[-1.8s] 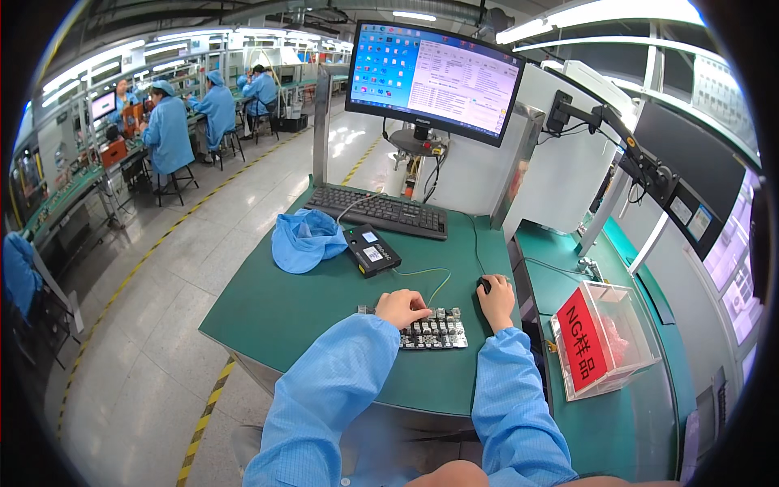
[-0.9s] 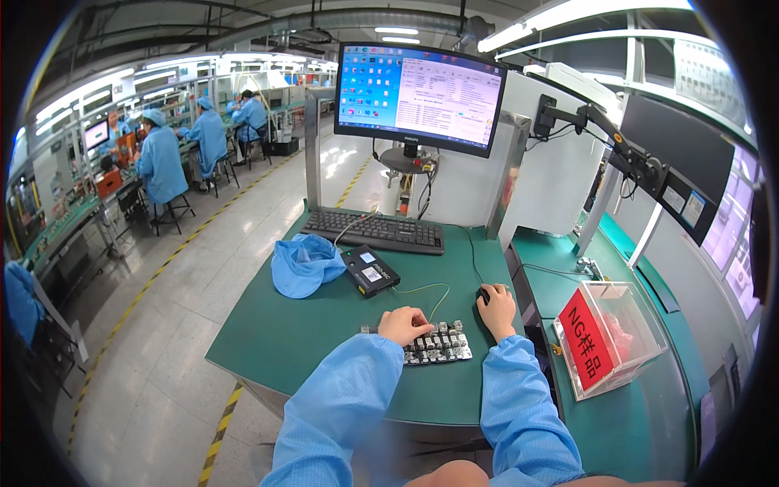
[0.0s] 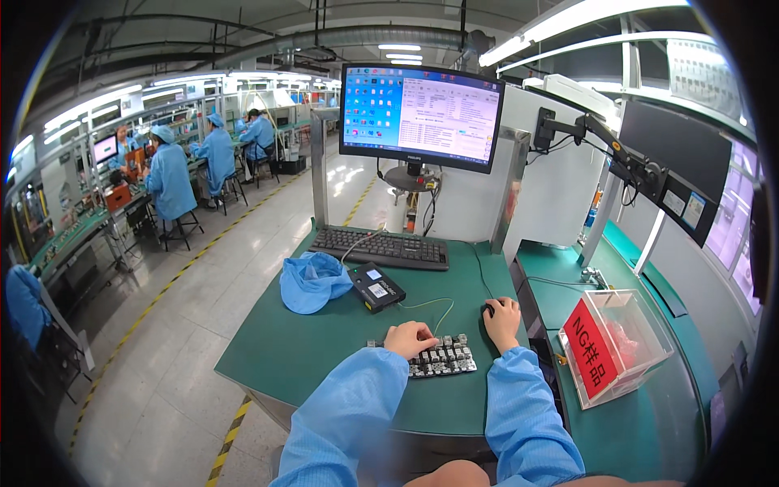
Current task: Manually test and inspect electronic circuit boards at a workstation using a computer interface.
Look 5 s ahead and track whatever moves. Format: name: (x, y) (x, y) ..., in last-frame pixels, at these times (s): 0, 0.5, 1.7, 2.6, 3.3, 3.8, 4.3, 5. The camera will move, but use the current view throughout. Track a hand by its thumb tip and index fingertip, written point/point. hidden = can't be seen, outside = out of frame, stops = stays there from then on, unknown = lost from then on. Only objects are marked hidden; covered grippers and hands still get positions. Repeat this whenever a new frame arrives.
right hand: (489, 310)/(489, 302) (484, 310)/(484, 303) (484, 311)/(485, 304) (488, 310)/(491, 299) (488, 309)/(491, 301) (484, 309)/(489, 300) (517, 294)/(517, 307) (524, 296)/(522, 312)

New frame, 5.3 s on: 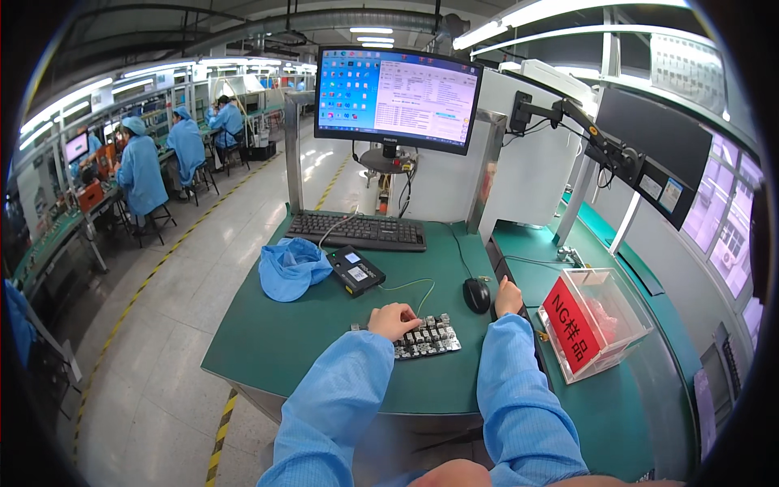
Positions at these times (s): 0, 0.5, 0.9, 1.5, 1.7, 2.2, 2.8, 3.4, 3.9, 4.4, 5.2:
right hand: (505, 276)/(503, 291) (505, 289)/(504, 299) (504, 291)/(504, 299) (504, 292)/(506, 298) (507, 294)/(507, 298) (506, 284)/(509, 292) (513, 274)/(507, 288) (469, 280)/(471, 277) (466, 293)/(470, 280) stops

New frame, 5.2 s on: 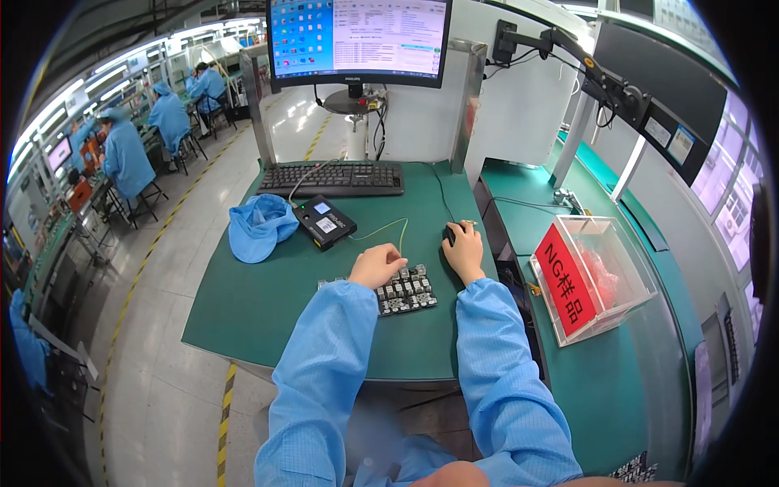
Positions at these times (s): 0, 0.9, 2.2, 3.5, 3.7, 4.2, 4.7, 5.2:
black circuit board panel with silver components: hidden hidden (620, 477) (428, 361) (414, 357) (429, 343) (422, 339) (419, 338)
left hand: (403, 260)/(395, 261) (417, 271)/(407, 270) (418, 265)/(410, 263) (420, 270)/(411, 269) stops
right hand: (447, 241)/(450, 225) (447, 240)/(450, 225) (607, 469)/(620, 484) (466, 391)/(438, 362) (456, 384)/(424, 359) (468, 354)/(422, 345) (456, 347)/(413, 334) (472, 237)/(476, 221)

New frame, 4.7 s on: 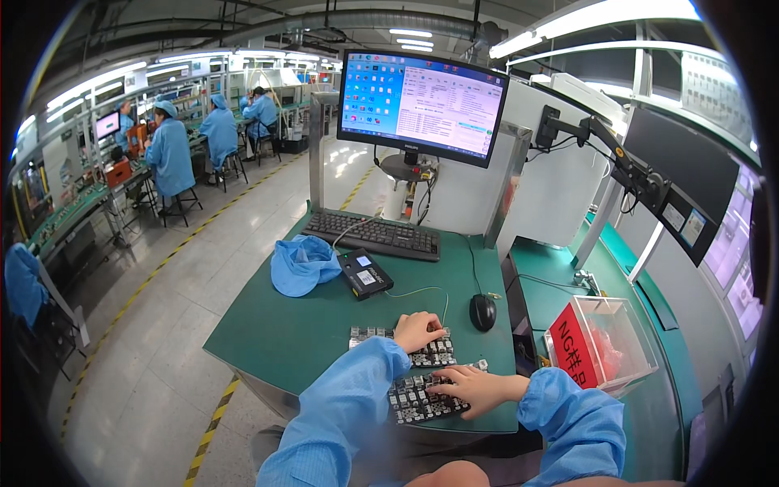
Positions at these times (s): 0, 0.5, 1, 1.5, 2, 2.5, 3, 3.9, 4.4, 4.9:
right hand: (466, 404)/(429, 387) (494, 308)/(500, 295) (471, 313)/(476, 299) stops

